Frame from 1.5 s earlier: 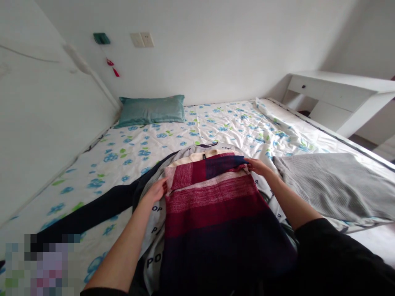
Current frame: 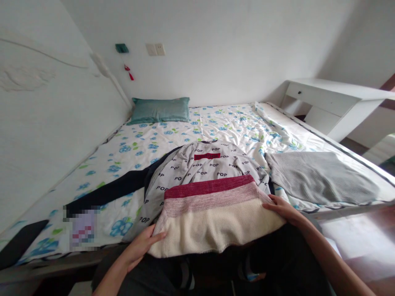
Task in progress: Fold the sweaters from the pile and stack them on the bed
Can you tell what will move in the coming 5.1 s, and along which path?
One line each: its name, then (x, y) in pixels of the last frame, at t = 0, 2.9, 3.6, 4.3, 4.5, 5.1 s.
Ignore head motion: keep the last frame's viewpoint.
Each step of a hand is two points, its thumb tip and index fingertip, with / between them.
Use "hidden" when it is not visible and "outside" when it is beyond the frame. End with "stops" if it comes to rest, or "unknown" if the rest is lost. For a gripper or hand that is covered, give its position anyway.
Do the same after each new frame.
striped maroon, cream and navy sweater: (215, 216) (213, 192) (214, 188) stops
left hand: (170, 230)/(171, 223) (171, 216)/(167, 210) (182, 214)/(187, 204) (179, 214)/(185, 207) (178, 221)/(185, 210) (211, 212)/(218, 195)
right hand: (262, 204)/(260, 201) (267, 198)/(259, 183) (259, 198)/(254, 190) (259, 195)/(252, 189) (258, 204)/(250, 194) (249, 197)/(241, 189)

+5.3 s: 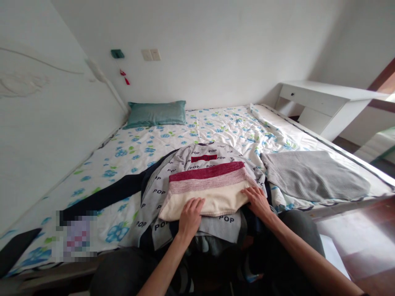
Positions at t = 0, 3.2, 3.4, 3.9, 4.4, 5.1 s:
striped maroon, cream and navy sweater: (209, 190) (225, 209) (242, 198) (327, 161) (318, 173) (318, 173)
grey POP print sweater: (202, 159) (202, 159) (202, 159) (202, 159) (202, 159) (200, 196)
left hand: (196, 213)/(206, 199) (178, 215)/(179, 211) (193, 196)/(195, 193) (273, 173)/(270, 169) (211, 223)/(214, 205) (214, 234)/(224, 230)

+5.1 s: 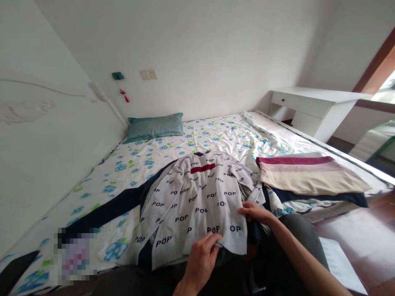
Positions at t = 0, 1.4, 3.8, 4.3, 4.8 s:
grey POP print sweater: (199, 206) (193, 210) (210, 211) stops
left hand: (214, 245)/(224, 239) (164, 223)/(163, 224) (117, 219)/(110, 218) (179, 215)/(172, 225) (172, 222)/(169, 223)
right hand: (236, 211)/(238, 213) (311, 178)/(313, 184) (249, 212)/(248, 214) (284, 183)/(285, 183) (258, 204)/(260, 202)

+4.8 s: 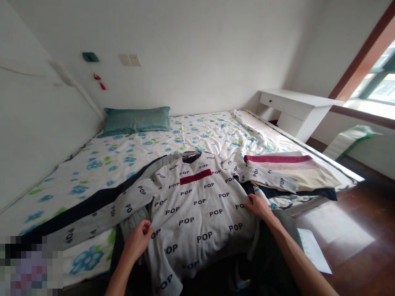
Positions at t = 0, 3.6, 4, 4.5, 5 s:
right hand: (245, 203)/(247, 200) (214, 190)/(212, 189) (223, 186)/(222, 185) (233, 180)/(230, 177) (237, 193)/(239, 190)

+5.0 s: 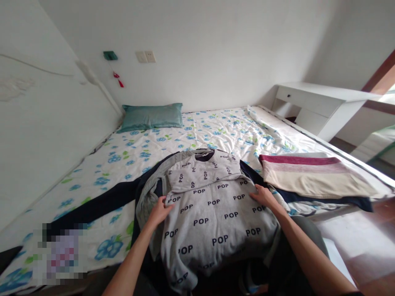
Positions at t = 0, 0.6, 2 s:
left hand: (173, 204)/(169, 199) (176, 264)/(170, 249) (167, 218)/(162, 223)
right hand: (251, 193)/(252, 190) (277, 232)/(269, 217) (263, 203)/(267, 206)

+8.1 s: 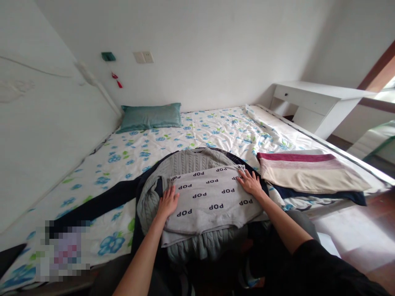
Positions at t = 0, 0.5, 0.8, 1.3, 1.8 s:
left hand: (177, 194)/(174, 186) (195, 182)/(193, 175) (189, 181)/(186, 175) (178, 188)/(174, 181) unknown
right hand: (238, 178)/(240, 170) (213, 179)/(214, 170) (226, 174)/(228, 167) (236, 175)/(237, 168) (246, 184)/(251, 178)

